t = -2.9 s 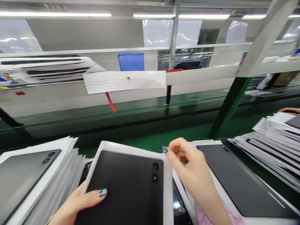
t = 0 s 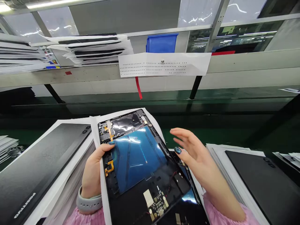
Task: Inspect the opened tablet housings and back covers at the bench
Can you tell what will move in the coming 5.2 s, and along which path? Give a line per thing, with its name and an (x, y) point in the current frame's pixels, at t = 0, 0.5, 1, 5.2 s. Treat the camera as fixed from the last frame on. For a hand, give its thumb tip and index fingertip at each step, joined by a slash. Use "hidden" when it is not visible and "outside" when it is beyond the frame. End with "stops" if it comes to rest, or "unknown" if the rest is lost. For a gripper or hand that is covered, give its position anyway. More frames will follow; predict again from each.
black tablet housing with blue inner film on white foam sheet: hidden (143, 172) (152, 175) (186, 183)
right hand: (173, 146)/(171, 135) (166, 155)/(159, 152) (166, 150)/(159, 143) unknown

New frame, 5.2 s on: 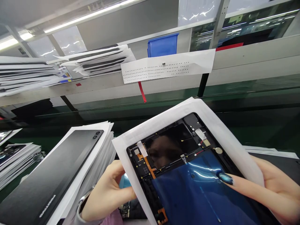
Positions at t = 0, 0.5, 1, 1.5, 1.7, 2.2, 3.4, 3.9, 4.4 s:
black tablet housing with blue inner film on white foam sheet: (197, 191) (195, 189) (195, 190) (182, 184) (178, 184) (175, 182) (183, 182) (182, 182) (188, 179)
left hand: (151, 192)/(147, 168) (152, 189)/(149, 173) (151, 188)/(148, 173) (143, 173)/(143, 156) (143, 174)/(140, 151) (145, 182)/(137, 151) unknown

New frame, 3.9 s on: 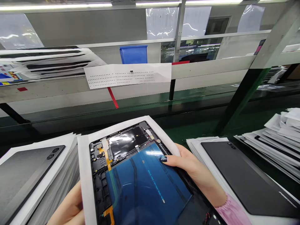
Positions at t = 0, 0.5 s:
black tablet housing with blue inner film on white foam sheet: (145, 184) (152, 180)
right hand: (160, 160)/(151, 147) (164, 149)/(156, 139)

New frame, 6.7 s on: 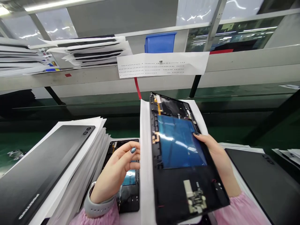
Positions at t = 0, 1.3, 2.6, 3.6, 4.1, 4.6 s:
black tablet housing with blue inner film on white foam sheet: (184, 153) (192, 195) (179, 196) (179, 196) (191, 194) (135, 181)
left hand: (139, 147)/(144, 148) (159, 160)/(160, 160) (158, 184)/(153, 170) (152, 203)/(149, 188) (162, 197)/(163, 189) (99, 180)/(111, 165)
right hand: (190, 133)/(187, 131) (210, 172)/(206, 170) (212, 175)/(201, 163) (201, 190)/(199, 201) (210, 193)/(208, 195) (165, 177)/(163, 178)

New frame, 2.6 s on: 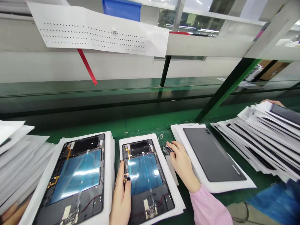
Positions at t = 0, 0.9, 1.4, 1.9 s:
black tablet housing with blue inner film on white foam sheet: (146, 178) (147, 178) (156, 173) (92, 185)
left hand: (126, 175)/(122, 162) (122, 194)/(120, 180) (130, 186)/(132, 177) (20, 209)/(50, 179)
right hand: (173, 152)/(165, 144) (164, 167)/(163, 176) (171, 166)/(170, 168) (130, 168)/(130, 168)

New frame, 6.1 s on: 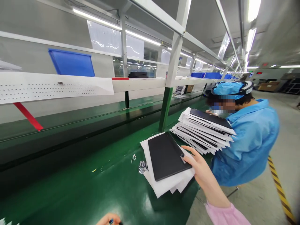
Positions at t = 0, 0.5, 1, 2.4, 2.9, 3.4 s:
dark grey tablet back cover on white foam sheet: (168, 156) (53, 175) (78, 169) (84, 173) (86, 175) (89, 170)
right hand: (182, 155)/(179, 147) (105, 176)/(98, 162) (111, 153)/(108, 145) (93, 154)/(94, 157) (97, 145)/(94, 145) (102, 153)/(98, 153)

